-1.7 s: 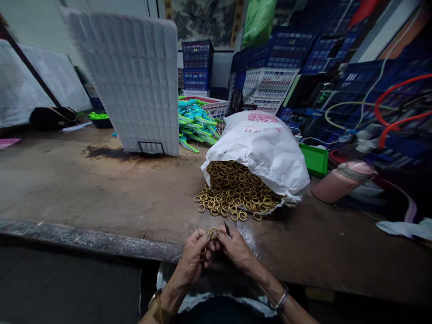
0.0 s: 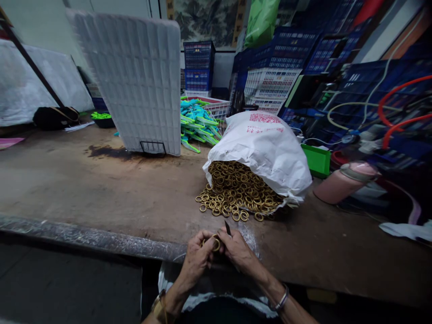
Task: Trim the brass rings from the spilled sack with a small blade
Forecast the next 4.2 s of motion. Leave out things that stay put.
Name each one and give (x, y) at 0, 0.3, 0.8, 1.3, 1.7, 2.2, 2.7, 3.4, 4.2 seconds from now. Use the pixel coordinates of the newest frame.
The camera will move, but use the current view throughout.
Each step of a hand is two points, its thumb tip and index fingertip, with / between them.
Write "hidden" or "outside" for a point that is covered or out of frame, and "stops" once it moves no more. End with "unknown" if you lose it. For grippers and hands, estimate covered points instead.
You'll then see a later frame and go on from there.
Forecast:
small dark blade: (227, 229) (230, 228) (231, 228) (220, 240) (219, 239) (218, 240) (226, 228) (226, 231) (223, 240)
brass rings: (215, 243) (216, 243) (215, 241) (213, 236) (213, 236) (212, 237) (211, 241) (209, 235) (215, 249)
left hand: (218, 237)/(216, 241) (216, 236)/(214, 238) (216, 235)/(213, 240) (214, 235)/(212, 239) (212, 238)/(213, 241) (211, 238)/(212, 242) (213, 235)/(210, 239) (210, 236)/(210, 230) (215, 244)/(212, 234)
right hand: (218, 229)/(220, 244) (218, 230)/(221, 243) (220, 231)/(220, 239) (227, 248)/(216, 241) (229, 244)/(220, 240) (224, 247)/(214, 243) (215, 232)/(214, 239) (215, 237)/(212, 236) (211, 238)/(211, 246)

